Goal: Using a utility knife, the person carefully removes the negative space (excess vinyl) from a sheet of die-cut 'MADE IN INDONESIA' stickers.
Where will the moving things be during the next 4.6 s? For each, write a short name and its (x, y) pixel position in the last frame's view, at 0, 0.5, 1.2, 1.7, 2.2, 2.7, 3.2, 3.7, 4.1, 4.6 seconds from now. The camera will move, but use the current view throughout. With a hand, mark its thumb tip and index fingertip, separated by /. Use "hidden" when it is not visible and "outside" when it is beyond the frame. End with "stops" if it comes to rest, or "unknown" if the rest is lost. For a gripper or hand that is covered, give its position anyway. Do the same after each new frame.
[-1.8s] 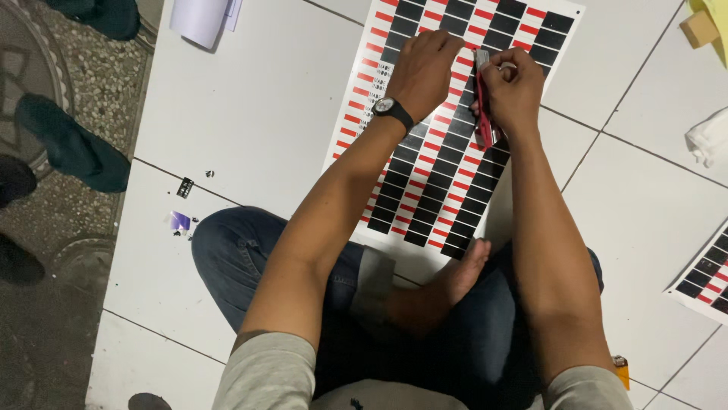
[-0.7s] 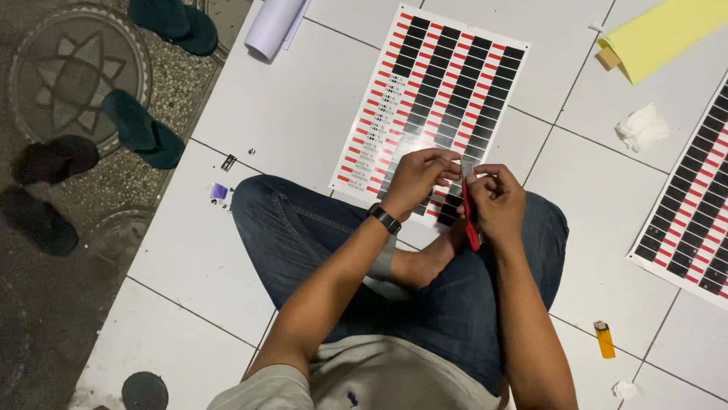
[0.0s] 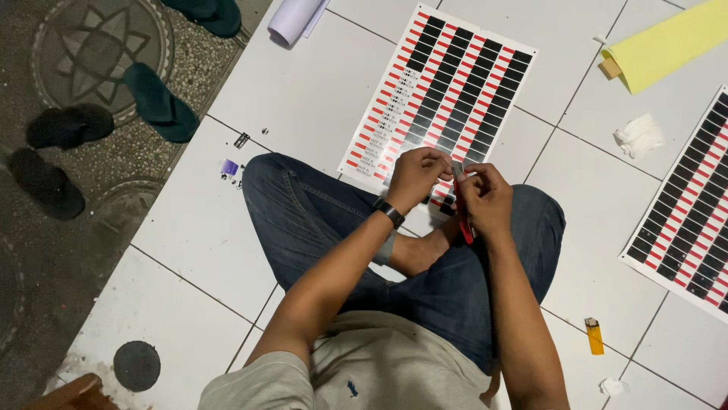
red utility knife: (462, 205) (472, 197) stops
left hand: (447, 162)/(452, 160) (415, 217)/(419, 214) (411, 209)/(408, 202) (406, 213)/(409, 209) (396, 212)/(400, 213) (391, 210)/(391, 215) (396, 196)/(399, 189) (407, 203)/(411, 196) stops
right hand: (457, 177)/(461, 172) (473, 168)/(476, 166) stops

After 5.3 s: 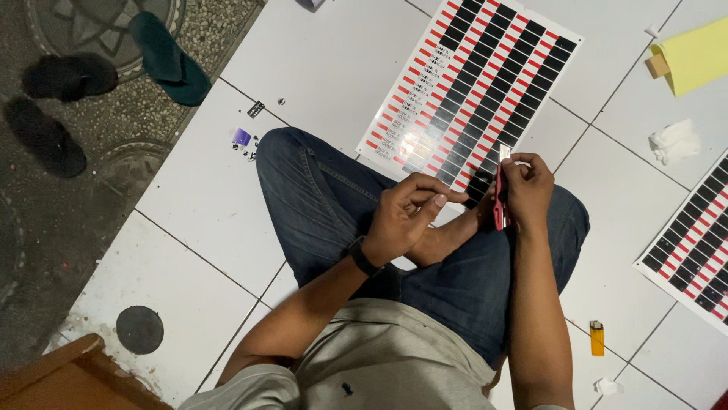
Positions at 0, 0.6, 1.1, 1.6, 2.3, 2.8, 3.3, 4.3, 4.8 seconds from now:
red utility knife: (500, 190) (500, 191) (499, 189) (499, 191) (497, 190) (495, 189) (486, 145) (482, 93) (461, 24)
left hand: (441, 198)/(448, 193) (436, 188)/(439, 182) (438, 190)/(442, 183) (341, 117)/(339, 118) (360, 113)/(365, 106) (352, 101)/(356, 101) (355, 63)/(357, 63) (424, 55)/(434, 19) (425, 50)/(435, 37)
right hand: (504, 161)/(507, 158) (504, 161)/(507, 157) (504, 162)/(508, 159) (501, 163)/(505, 159) (501, 161)/(504, 158) (501, 162)/(504, 159) (487, 114)/(486, 117) (487, 67)/(487, 71) (458, 25)/(463, 24)

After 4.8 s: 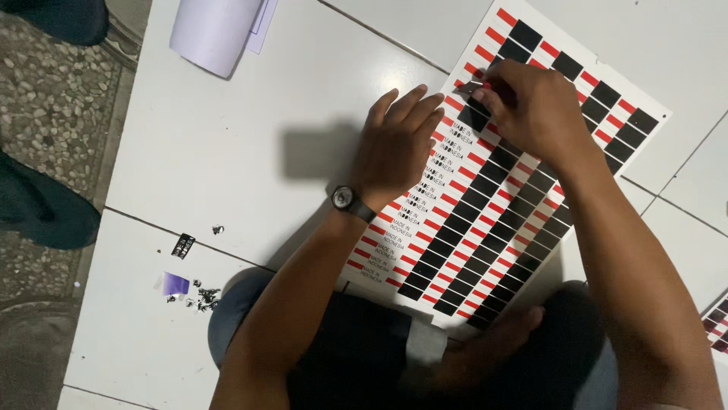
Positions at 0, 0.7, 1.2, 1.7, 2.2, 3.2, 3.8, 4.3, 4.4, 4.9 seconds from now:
red utility knife: (482, 87) (465, 90) (466, 91) (466, 91) (468, 90) (511, 87) stops
right hand: (479, 92)/(485, 83) (467, 92)/(479, 86) (467, 94)/(477, 83) (466, 94)/(475, 81) (471, 92)/(479, 86) (458, 90)/(468, 87) (455, 90)/(463, 85) stops

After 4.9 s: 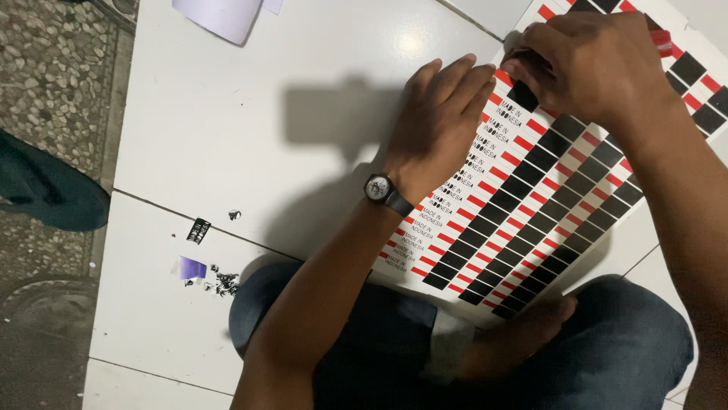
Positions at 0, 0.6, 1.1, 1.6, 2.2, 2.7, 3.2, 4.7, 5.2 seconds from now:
red utility knife: (582, 52) (580, 48) (585, 42) (583, 43) (584, 47) (587, 58) (590, 71) (549, 135) (541, 139)
left hand: (465, 101)/(492, 80) (460, 99)/(490, 80) (461, 97)/(489, 81) (459, 100)/(488, 81) (466, 97)/(487, 81) (461, 105)/(489, 84) (492, 94)/(503, 81) (514, 82)/(515, 84) (508, 74)/(533, 54)
right hand: (511, 57)/(521, 48) (512, 63)/(517, 46) (507, 69)/(517, 48) (501, 71)/(519, 53) (504, 74)/(521, 59) (513, 78)/(530, 74) (520, 84)/(532, 78) (545, 101)/(550, 94) (536, 101)/(539, 93)

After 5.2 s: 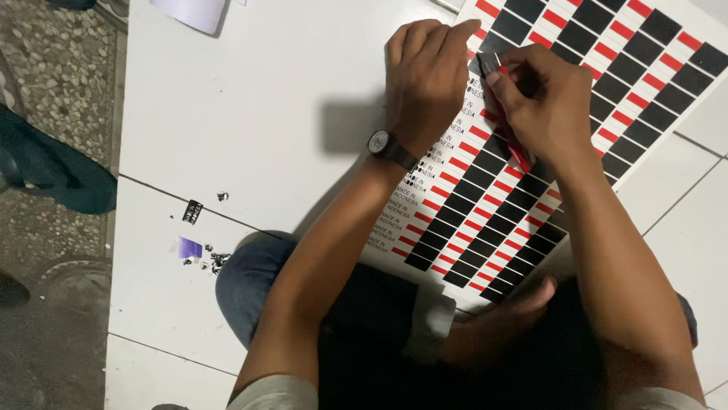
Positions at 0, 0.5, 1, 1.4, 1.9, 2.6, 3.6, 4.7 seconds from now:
red utility knife: (504, 113) (503, 110) (503, 112) (503, 112) (502, 111) (496, 124) stops
left hand: (457, 46)/(478, 24) (460, 41)/(463, 53) (463, 42)/(464, 55) (465, 46)/(465, 58) (461, 52)/(466, 58) (449, 73)/(470, 58) (449, 66)/(476, 48) (450, 54)/(463, 30)
right hand: (495, 74)/(498, 66) (494, 72)/(495, 67) (494, 70)/(494, 67) (494, 70)/(495, 71) (494, 71)/(496, 73) (484, 82)/(491, 92) stops

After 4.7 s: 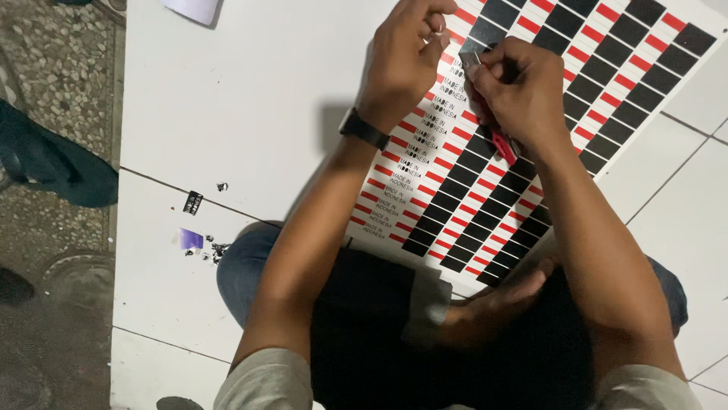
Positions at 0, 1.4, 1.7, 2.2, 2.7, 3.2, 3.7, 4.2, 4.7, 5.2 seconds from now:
red utility knife: (488, 108) (543, 137) (541, 138) (539, 141) (537, 141) (539, 141) (532, 142) (485, 137) (508, 120) (518, 111)
thin white vinyl scrap: hidden (423, 56) (418, 60) (420, 54) (405, 48) (388, 49) (433, 76) (465, 80) (442, 89) hidden
left hand: (441, 38)/(454, 13) (414, 64)/(414, 50) (419, 72)/(420, 51) (418, 61)/(421, 45) (395, 42)/(401, 42) (393, 48)/(393, 24) (430, 69)/(427, 41) (451, 83)/(461, 70) (451, 84)/(445, 81) (403, 54)/(414, 57)
right hand: (474, 65)/(481, 74) (540, 90)/(540, 93) (535, 94)/(536, 96) (531, 98)/(532, 97) (530, 98)/(531, 98) (531, 98)/(530, 97) (524, 98)/(527, 101) (491, 97)/(487, 79) (501, 90)/(520, 73) (509, 84)/(528, 72)

